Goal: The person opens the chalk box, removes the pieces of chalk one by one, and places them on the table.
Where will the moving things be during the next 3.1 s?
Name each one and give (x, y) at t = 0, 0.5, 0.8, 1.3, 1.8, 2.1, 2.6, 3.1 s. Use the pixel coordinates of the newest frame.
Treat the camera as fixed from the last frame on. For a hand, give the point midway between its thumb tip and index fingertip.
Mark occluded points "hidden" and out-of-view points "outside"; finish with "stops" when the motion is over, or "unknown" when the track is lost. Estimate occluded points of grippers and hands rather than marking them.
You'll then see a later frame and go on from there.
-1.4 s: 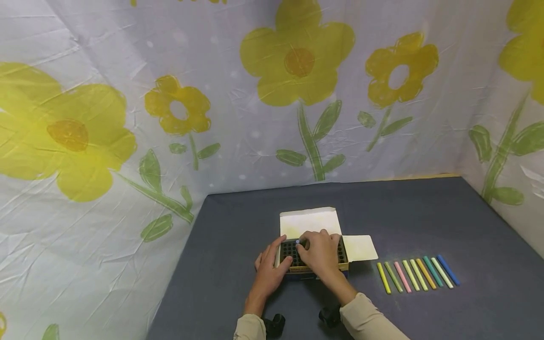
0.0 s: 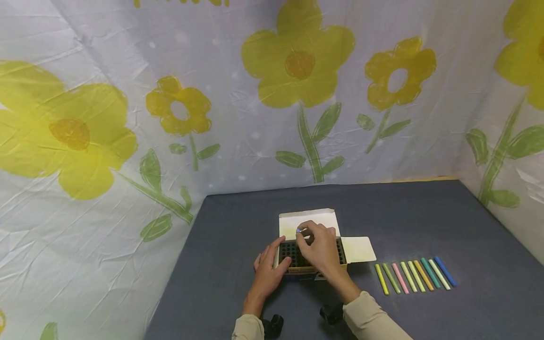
light blue chalk stick: (298, 236) (305, 239) (314, 241) (337, 245) (360, 245) (381, 246) (425, 250) (449, 260)
right hand: (292, 232) (303, 228) (312, 230) (332, 231) (354, 231) (373, 232) (415, 241) (436, 249)

